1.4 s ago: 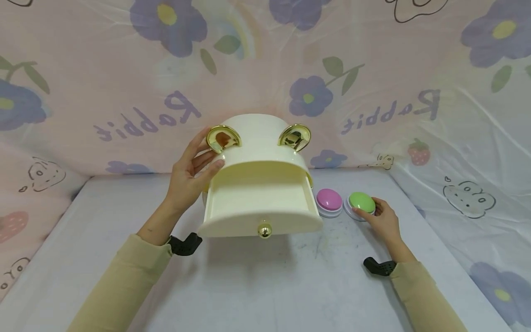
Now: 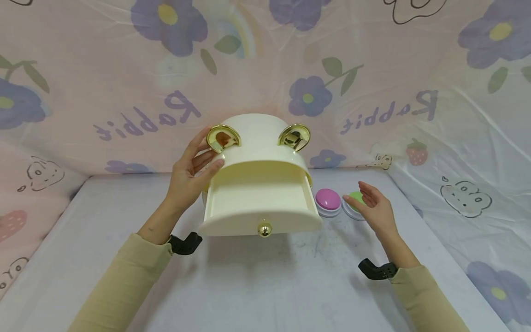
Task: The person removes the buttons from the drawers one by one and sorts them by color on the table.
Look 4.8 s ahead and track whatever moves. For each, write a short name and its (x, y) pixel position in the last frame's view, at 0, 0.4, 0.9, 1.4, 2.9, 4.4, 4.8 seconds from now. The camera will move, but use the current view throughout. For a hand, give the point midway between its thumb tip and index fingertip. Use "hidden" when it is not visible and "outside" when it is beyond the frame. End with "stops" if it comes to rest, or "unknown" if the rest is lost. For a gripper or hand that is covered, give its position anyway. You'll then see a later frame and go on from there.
right hand: (357, 189) (347, 191) (340, 195) (342, 202) (286, 249) (264, 238) (263, 232)

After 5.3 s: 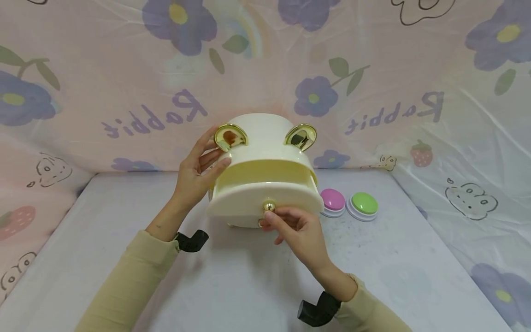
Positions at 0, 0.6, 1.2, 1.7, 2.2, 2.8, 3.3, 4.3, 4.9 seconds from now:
cream drawer with arched front and gold knob: (266, 192) (265, 182) (265, 176) stops
cream rectangular drawer with gold knob: (264, 218) (264, 218) (264, 218) (264, 218) (264, 218) (264, 218) (264, 218) (264, 200) (265, 202)
right hand: (268, 218) (266, 200) (265, 190) (266, 191) (270, 205) (273, 214) (268, 214) (265, 210) (266, 207)

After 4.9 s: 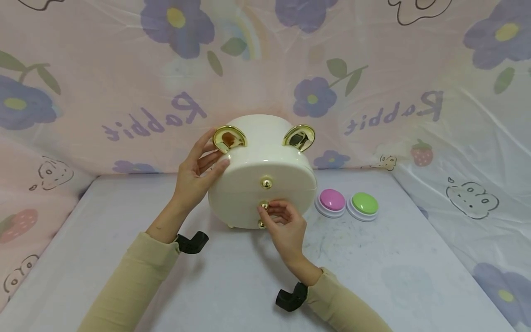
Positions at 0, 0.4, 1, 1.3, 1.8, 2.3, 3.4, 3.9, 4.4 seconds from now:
cream rectangular drawer with gold knob: (263, 203) (263, 204) (265, 209) (266, 216) (266, 224) stops
right hand: (265, 208) (266, 210) (268, 225) (270, 234) (271, 249) (273, 257) (280, 253) (269, 231) (252, 215)

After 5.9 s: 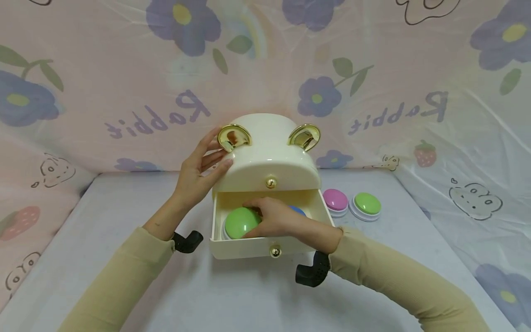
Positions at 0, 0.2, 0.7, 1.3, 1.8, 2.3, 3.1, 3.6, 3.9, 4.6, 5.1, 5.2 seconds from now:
green button with white base: (242, 224) (242, 224) (241, 222) (242, 219) (242, 216) (246, 212) (251, 209) (268, 207) (287, 206) (314, 203) (327, 201) (331, 200)
right hand: (243, 225) (243, 226) (241, 226) (242, 220) (241, 217) (244, 213) (250, 209) (269, 206) (287, 206) (316, 203) (330, 199) (335, 198)

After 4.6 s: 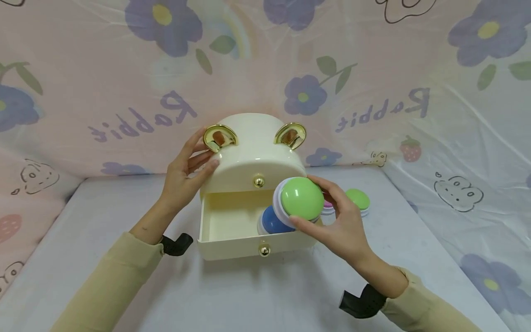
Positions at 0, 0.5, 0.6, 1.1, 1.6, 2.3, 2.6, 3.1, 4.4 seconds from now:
green button with white base: (300, 201) (313, 198) (317, 197) (330, 194) (341, 195) (345, 202) (341, 208) (337, 215) (333, 227)
right hand: (302, 200) (317, 196) (321, 196) (335, 192) (346, 192) (350, 200) (345, 206) (342, 213) (336, 224)

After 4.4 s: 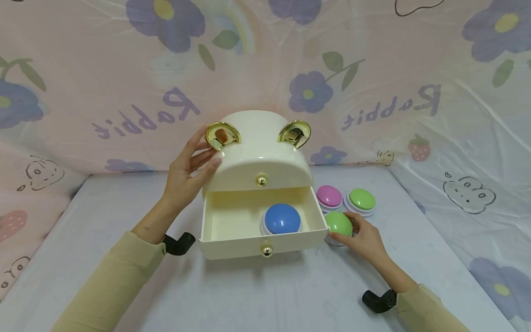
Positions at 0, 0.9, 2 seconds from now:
right hand: (341, 224) (345, 207) (341, 194)

